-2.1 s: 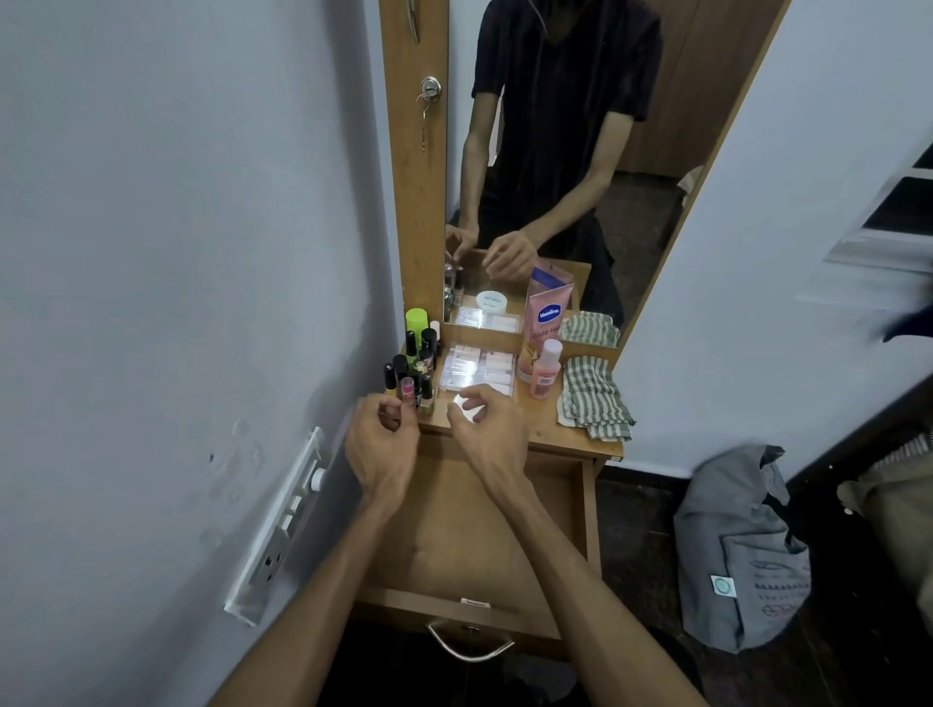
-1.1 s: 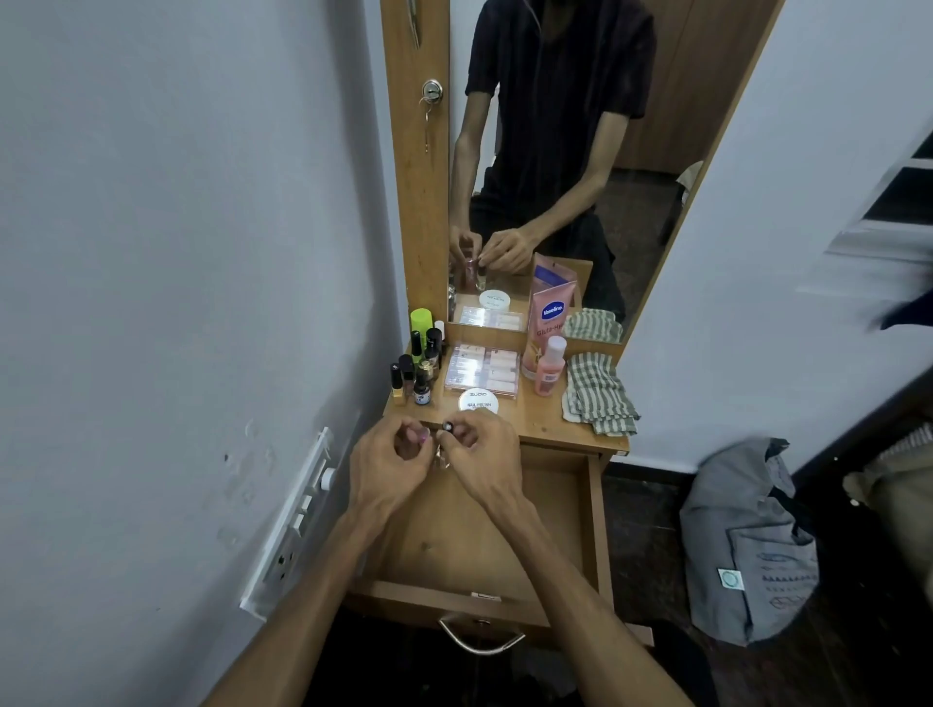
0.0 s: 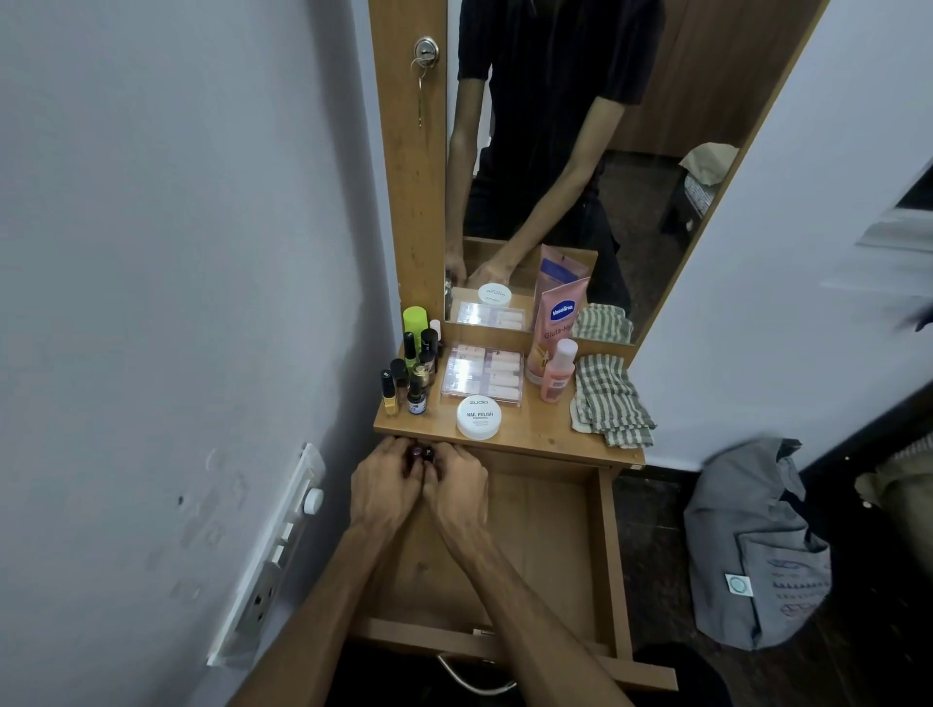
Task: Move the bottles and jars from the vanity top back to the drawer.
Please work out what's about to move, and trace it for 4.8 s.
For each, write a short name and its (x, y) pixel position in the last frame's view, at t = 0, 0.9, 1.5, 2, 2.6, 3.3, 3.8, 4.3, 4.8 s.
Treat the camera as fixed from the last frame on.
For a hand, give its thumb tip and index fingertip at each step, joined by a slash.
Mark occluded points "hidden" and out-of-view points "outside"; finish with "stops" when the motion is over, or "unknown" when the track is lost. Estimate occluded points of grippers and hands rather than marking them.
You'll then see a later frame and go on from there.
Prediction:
yellow nail polish bottle with black cap: (389, 395) (385, 385) (399, 432) (401, 477) (400, 477) (406, 482) stops
dark nail polish bottle with white label: (415, 396) (414, 386) (431, 433) (428, 479) stops
dark nail polish bottle with black cap: (402, 386) (402, 386) (402, 386) (402, 386) (402, 386) (399, 375) (398, 375) (399, 414) (411, 492)
nail polish bottle with gold cap: (421, 378) (421, 378) (421, 378) (421, 378) (421, 378) (422, 374) (421, 373) (431, 392) (440, 478)
left hand: (417, 455)/(414, 446) (392, 377)/(379, 367) (411, 425)/(400, 422) (415, 481)/(407, 478) (417, 474)/(410, 468) (406, 381)/(390, 372) (409, 377)/(391, 380) (407, 415)/(395, 415) (418, 503)/(403, 496)
right hand: (430, 463)/(427, 447) (402, 379)/(420, 376) (418, 423)/(429, 428) (422, 482)/(428, 478) (424, 484)/(429, 470) (420, 378)/(425, 375) (412, 367)/(426, 368) (410, 376)/(432, 388) (427, 482)/(444, 475)

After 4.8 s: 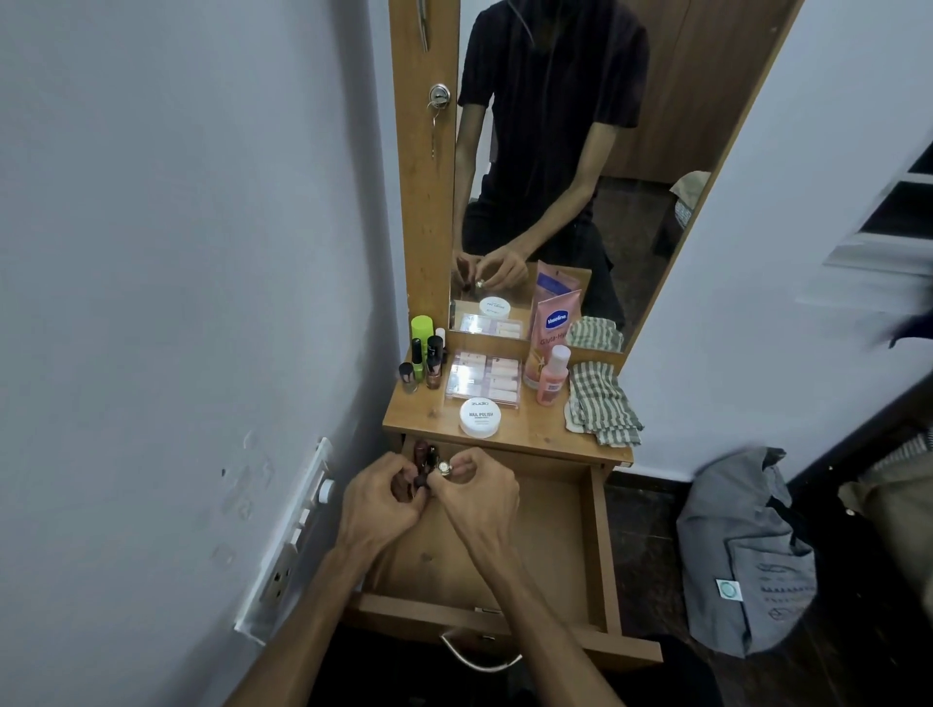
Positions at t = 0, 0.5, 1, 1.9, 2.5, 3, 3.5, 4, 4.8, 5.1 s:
nail polish bottle with gold cap: (445, 471) (430, 489) stops
grey-brown nail polish bottle: (407, 376) (407, 376) (407, 376) (406, 371) (403, 387) (410, 465) (416, 507) stops
brown nail polish bottle with dark cap: (433, 373) (433, 373) (433, 373) (434, 365) (444, 382) (435, 462) (435, 507) (429, 507) stops
left hand: (425, 494)/(411, 486) (415, 495)/(411, 487) (412, 501)/(409, 486) (417, 375)/(404, 361) (417, 388)/(405, 377) (418, 475)/(418, 460) (422, 520)/(421, 508) (413, 517)/(416, 504) (416, 428)/(415, 427) (417, 354)/(408, 340)
right hand: (434, 472)/(449, 467) (419, 494)/(429, 490) (424, 497)/(427, 489) (426, 362)/(440, 363) (431, 371)/(442, 382) (431, 467)/(445, 468) (429, 512)/(434, 511) (420, 510)/(424, 506) (439, 434)/(435, 434) (437, 363)/(443, 357)

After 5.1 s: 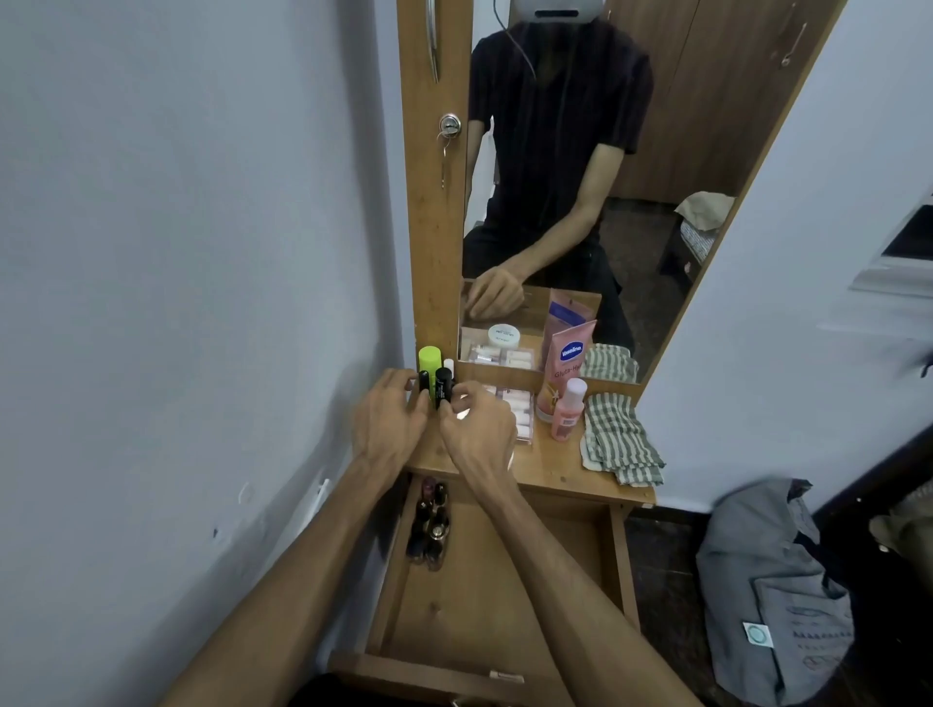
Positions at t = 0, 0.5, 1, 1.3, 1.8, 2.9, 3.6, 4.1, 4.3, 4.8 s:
green nail polish bottle with black cap: (424, 386) (420, 384) (414, 426) (418, 506) (421, 581) (413, 576) stops
black cosmetic bottle: (443, 385) (446, 384) (438, 431) (436, 494) (435, 575) (428, 569) stops
lime green bottle: (430, 364) (430, 364) (430, 364) (430, 364) (430, 364) (430, 364) (430, 364) (430, 370) (426, 374) (418, 435)
small dark bottle with white cap: (449, 369) (449, 369) (449, 369) (449, 369) (449, 369) (449, 369) (449, 369) (448, 371) (448, 371) (458, 429)
left hand: (424, 390)/(414, 375) (428, 382)/(421, 373) (422, 429)/(413, 426) (416, 495)/(406, 497) (419, 576)/(413, 573) (415, 575)/(411, 562) (423, 386)/(409, 367) (441, 369)/(423, 346) (433, 371)/(419, 354) (427, 433)/(412, 417)
right hand: (445, 401)/(451, 394) (438, 382)/(448, 367) (433, 427)/(441, 419) (431, 495)/(440, 489) (436, 582)/(439, 571) (434, 575)/(433, 547) (456, 405)/(454, 401) (446, 362)/(454, 371) (446, 365)/(450, 366) (454, 428)/(458, 428)

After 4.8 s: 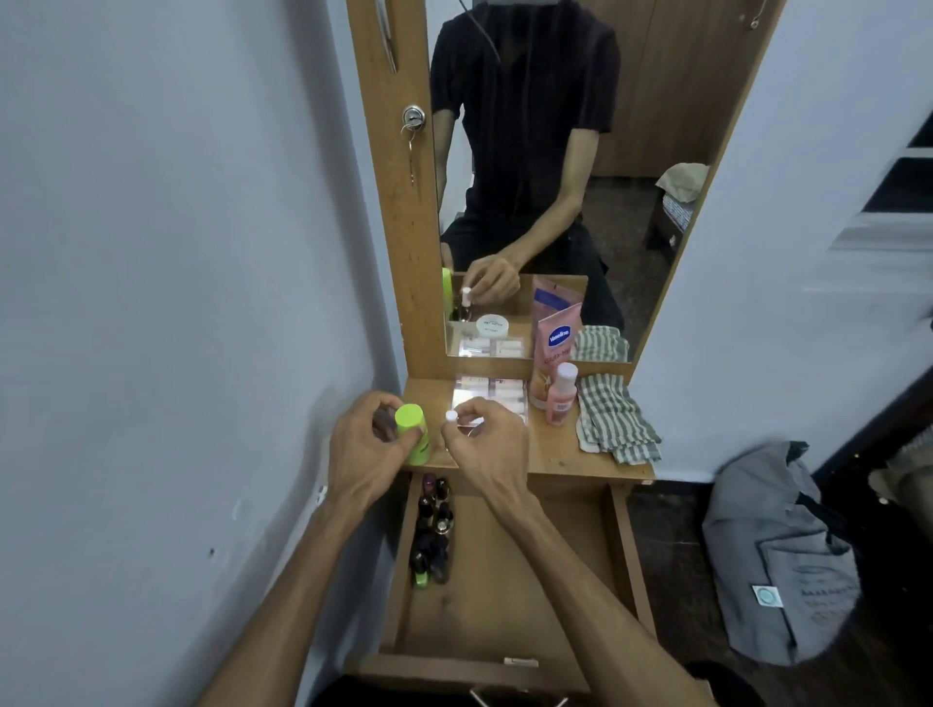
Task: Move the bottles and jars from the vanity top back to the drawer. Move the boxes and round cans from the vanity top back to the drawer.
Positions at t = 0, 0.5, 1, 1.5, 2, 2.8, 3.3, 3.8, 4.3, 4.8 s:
lime green bottle: (413, 431) (423, 547) (417, 593) stops
small dark bottle with white cap: (452, 421) (453, 529) (441, 579) (440, 583) stops
clear plastic box of false nails: (490, 399) (490, 399) (490, 399) (490, 399) (490, 399) (490, 399) (491, 401) (485, 392) (467, 410) (480, 504)
left hand: (421, 429)/(404, 414) (434, 542)/(415, 528) (424, 600)/(405, 583) (427, 607)/(408, 589) (430, 610)/(410, 585) (448, 430)/(449, 430) (464, 409)/(470, 422) (442, 408)/(454, 405) (419, 441)/(420, 431) (439, 531)/(433, 526)
right hand: (448, 422)/(452, 420) (448, 534)/(452, 531) (441, 589)/(438, 585) (447, 592)/(439, 582) (450, 591)/(444, 575) (521, 444)/(520, 438) (518, 420)/(517, 437) (517, 400)/(515, 404) (507, 425)/(511, 425) (531, 519)/(531, 519)

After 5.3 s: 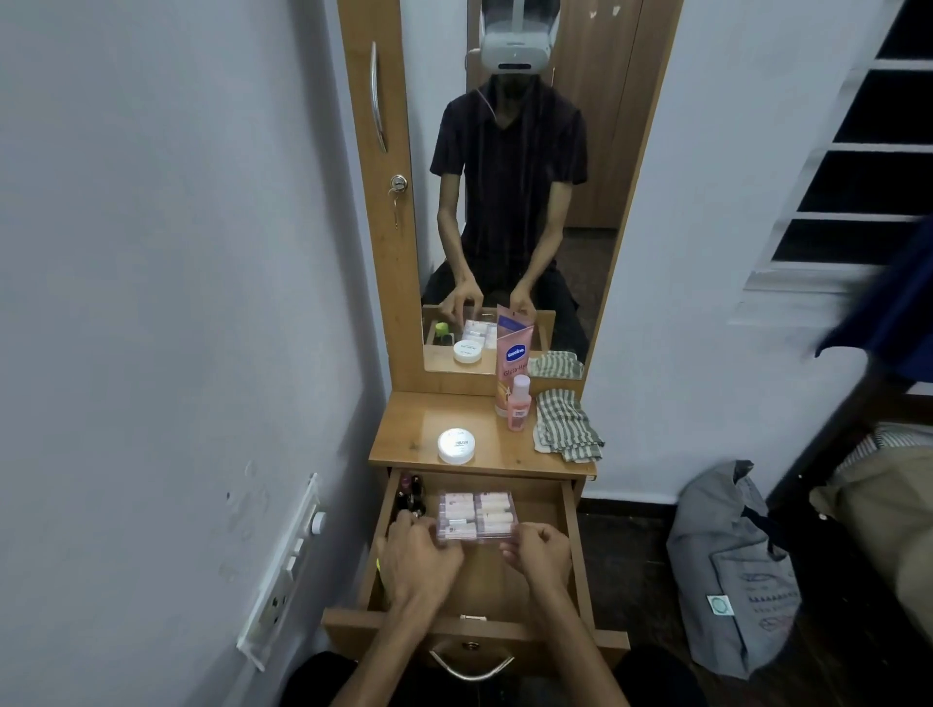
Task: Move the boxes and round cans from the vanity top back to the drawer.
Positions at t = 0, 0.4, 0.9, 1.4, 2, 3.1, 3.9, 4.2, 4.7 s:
round white jar: (456, 446) (456, 446) (456, 446) (456, 446) (458, 442) (493, 555) (464, 570) stops
small pink bottle with white cap: (519, 404) (519, 404) (519, 404) (519, 404) (519, 401) (518, 488) (529, 510) (528, 503) (512, 519)
left hand: (452, 534)/(443, 524) (446, 524)/(439, 517) (442, 540)/(433, 525) (449, 526)/(445, 517) (475, 447)/(441, 415) (506, 575)/(499, 528) (464, 576)/(471, 540) (472, 582)/(474, 538) (483, 568)/(478, 539)
right hand: (517, 535)/(515, 530) (511, 535)/(509, 528) (496, 544)/(500, 539) (500, 530)/(501, 522) (506, 406)/(534, 398) (519, 474)/(526, 478) (519, 499)/(524, 503) (519, 495)/(523, 495) (503, 519)/(523, 526)

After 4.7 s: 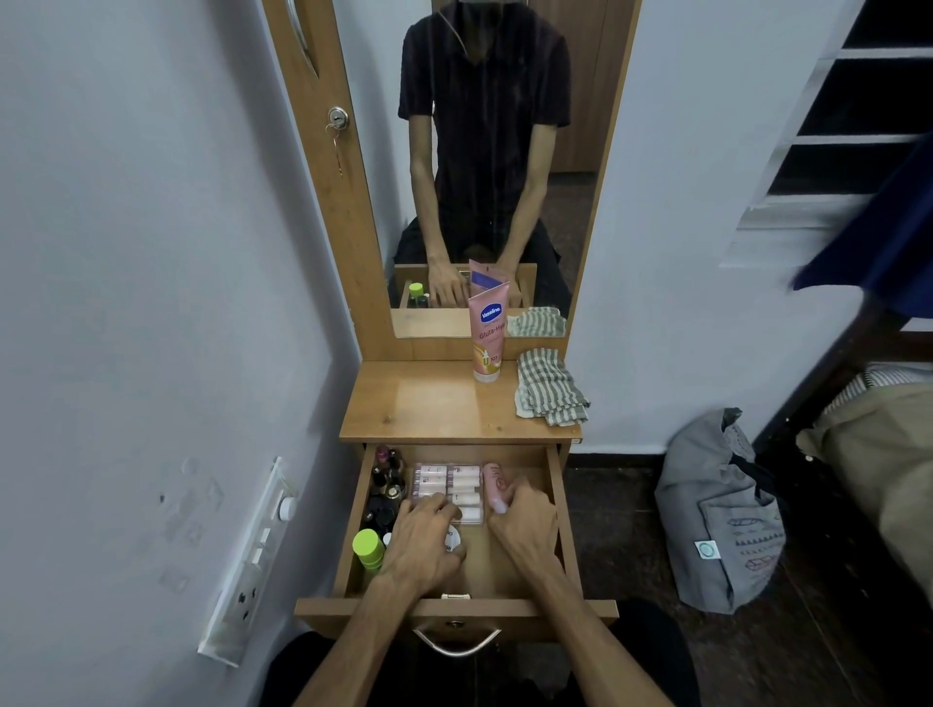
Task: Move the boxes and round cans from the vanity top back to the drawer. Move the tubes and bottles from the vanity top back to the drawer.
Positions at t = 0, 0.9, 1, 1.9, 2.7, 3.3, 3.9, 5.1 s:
pink Vaseline lotion tube: (488, 332) (491, 331) (492, 333) (525, 419) (534, 515) (533, 499) (522, 500) (523, 523)
left hand: (466, 542)/(461, 511) (489, 306)/(474, 289) (487, 308)/(479, 302) (505, 450)/(512, 445) (534, 577)/(537, 549) (527, 567)/(533, 535) (520, 564)/(526, 535) (326, 584)/(317, 564)
right hand: (486, 491)/(507, 495) (514, 428)/(510, 429) (516, 414)/(510, 417) (538, 412)/(507, 432) (528, 500)/(534, 515) (520, 520)/(541, 502) (513, 503)/(528, 491) (581, 588)/(579, 582)

